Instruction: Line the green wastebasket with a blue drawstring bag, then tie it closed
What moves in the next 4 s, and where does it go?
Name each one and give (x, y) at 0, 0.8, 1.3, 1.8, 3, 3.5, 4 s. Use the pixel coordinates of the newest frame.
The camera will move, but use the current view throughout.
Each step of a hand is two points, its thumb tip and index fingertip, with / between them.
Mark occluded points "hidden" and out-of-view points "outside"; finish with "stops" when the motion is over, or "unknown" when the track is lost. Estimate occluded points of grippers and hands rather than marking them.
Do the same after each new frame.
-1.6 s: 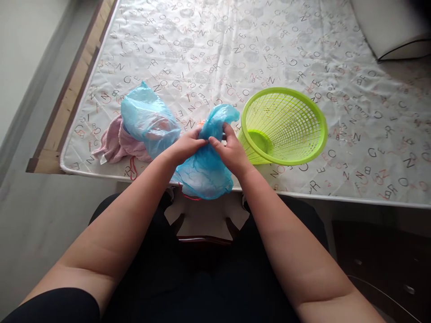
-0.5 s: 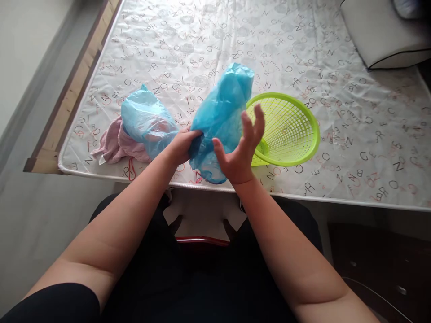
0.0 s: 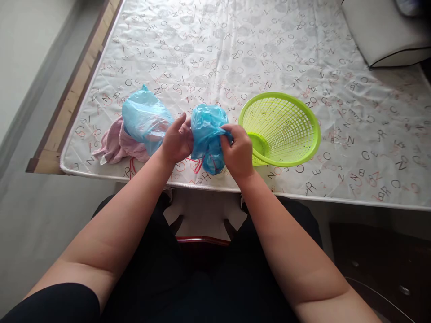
blue drawstring bag: (208, 136) (307, 114) (264, 122) (244, 121) (227, 122) (234, 119) (231, 121)
green plastic wastebasket: (279, 130) (279, 130) (279, 130) (226, 123) (234, 125) stops
left hand: (192, 111)/(207, 119) (218, 132)/(222, 125) (225, 139)/(226, 129) (197, 124)/(189, 106) (201, 105)/(206, 109) (180, 92)/(196, 106) (161, 86)/(179, 92)
right hand: (222, 132)/(217, 130) (399, 138)/(407, 127) (301, 126)/(299, 126) (288, 105)/(277, 117) (234, 124)/(248, 103) (291, 102)/(286, 111) (293, 114)/(296, 118)

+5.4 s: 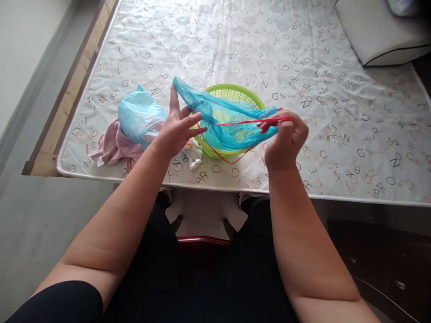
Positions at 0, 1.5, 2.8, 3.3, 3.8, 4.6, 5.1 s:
blue drawstring bag: (229, 121) (235, 135) (228, 131) (225, 135) (225, 144) (222, 160) (225, 154)
green plastic wastebasket: (230, 121) (230, 121) (230, 121) (230, 121) (225, 137) (223, 157) (225, 148)
left hand: (202, 116)/(179, 77) (197, 108)/(194, 105) (185, 123)/(185, 122) (185, 113)/(185, 116) (184, 112)/(183, 114) (201, 127)/(197, 126) (200, 112)/(197, 118)
right hand: (286, 109)/(263, 132) (268, 100)/(268, 94) (271, 117)/(272, 122) (266, 111)/(266, 119) (268, 116)/(269, 116) (252, 120)/(255, 123) (262, 120)/(263, 120)

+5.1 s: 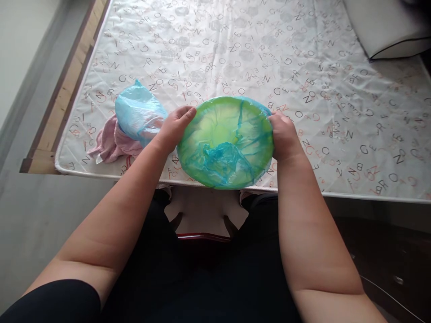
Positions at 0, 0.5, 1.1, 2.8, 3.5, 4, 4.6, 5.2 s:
blue drawstring bag: (225, 151) (226, 146) (230, 147) (239, 142) (240, 139) (243, 137) (238, 131) (243, 143)
green plastic wastebasket: (226, 144) (232, 138) (236, 142) (239, 141) (238, 138) (241, 137) (238, 133) (246, 140)
left hand: (200, 107)/(197, 113) (203, 126)/(199, 113) (205, 129)/(203, 116) (202, 131)/(207, 113) (201, 131)/(205, 122) (203, 129)/(206, 120) (203, 127)/(204, 119) (209, 131)/(212, 122)
right hand: (264, 115)/(264, 116) (238, 132)/(235, 131) (237, 126)/(232, 128) unknown

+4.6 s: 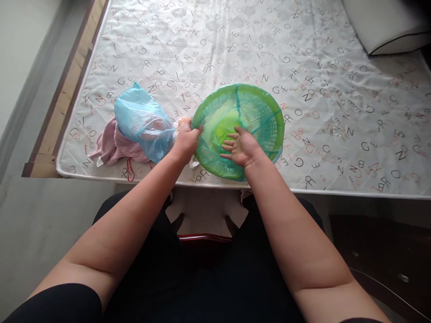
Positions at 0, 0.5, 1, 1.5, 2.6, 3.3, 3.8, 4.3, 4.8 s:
blue drawstring bag: (238, 131) (242, 143) (242, 175) (240, 172) (231, 119) stops
green plastic wastebasket: (238, 133) (245, 140) (249, 169) (245, 168) (230, 115) stops
crumpled white and orange wrapper: (182, 127) (182, 127) (182, 127) (182, 127) (182, 127) (182, 127) (182, 127) (182, 127) (187, 140)
left hand: (203, 128)/(203, 120) (208, 131)/(211, 123) (226, 155)/(239, 143) (217, 147)/(231, 134) (189, 113)/(191, 120) (191, 119)/(186, 114) (223, 149)/(223, 150) (186, 131)/(185, 128) (186, 142)/(186, 141)
right hand: (238, 127)/(232, 134) (257, 121)/(251, 121) unknown

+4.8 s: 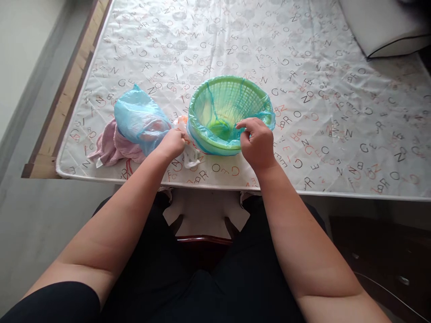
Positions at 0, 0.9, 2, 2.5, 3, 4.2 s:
green plastic wastebasket: (230, 115) (230, 115) (226, 113) (228, 115) (227, 113) (220, 116)
crumpled white and orange wrapper: (186, 142) (217, 125) stops
left hand: (186, 143)/(185, 142) (176, 117)/(176, 107) (194, 126)/(197, 128) (206, 139)/(209, 141) (202, 135)/(204, 134) (204, 127)/(200, 126)
right hand: (247, 133)/(234, 130) (264, 125)/(256, 123) (249, 132)/(249, 129) (238, 143)/(238, 137) (258, 129)/(259, 124) (258, 119)/(260, 120)

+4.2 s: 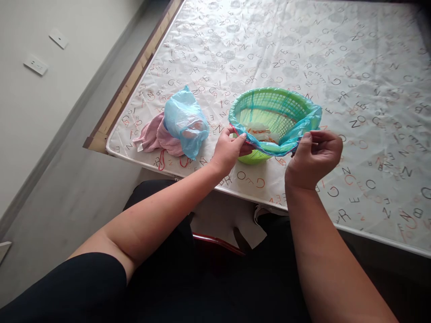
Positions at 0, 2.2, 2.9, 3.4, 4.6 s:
blue drawstring bag: (276, 127) (272, 128) (267, 129) (262, 126) (278, 140)
filled light blue plastic bag: (186, 121) (196, 117) stops
left hand: (246, 133)/(242, 131) (194, 97)/(192, 101) (225, 124)/(224, 125) (222, 118)/(219, 118) (239, 139)/(244, 146)
right hand: (308, 136)/(310, 136) (308, 139)/(303, 132) (317, 124)/(315, 133) (314, 126)/(311, 133) (266, 144)/(259, 140)

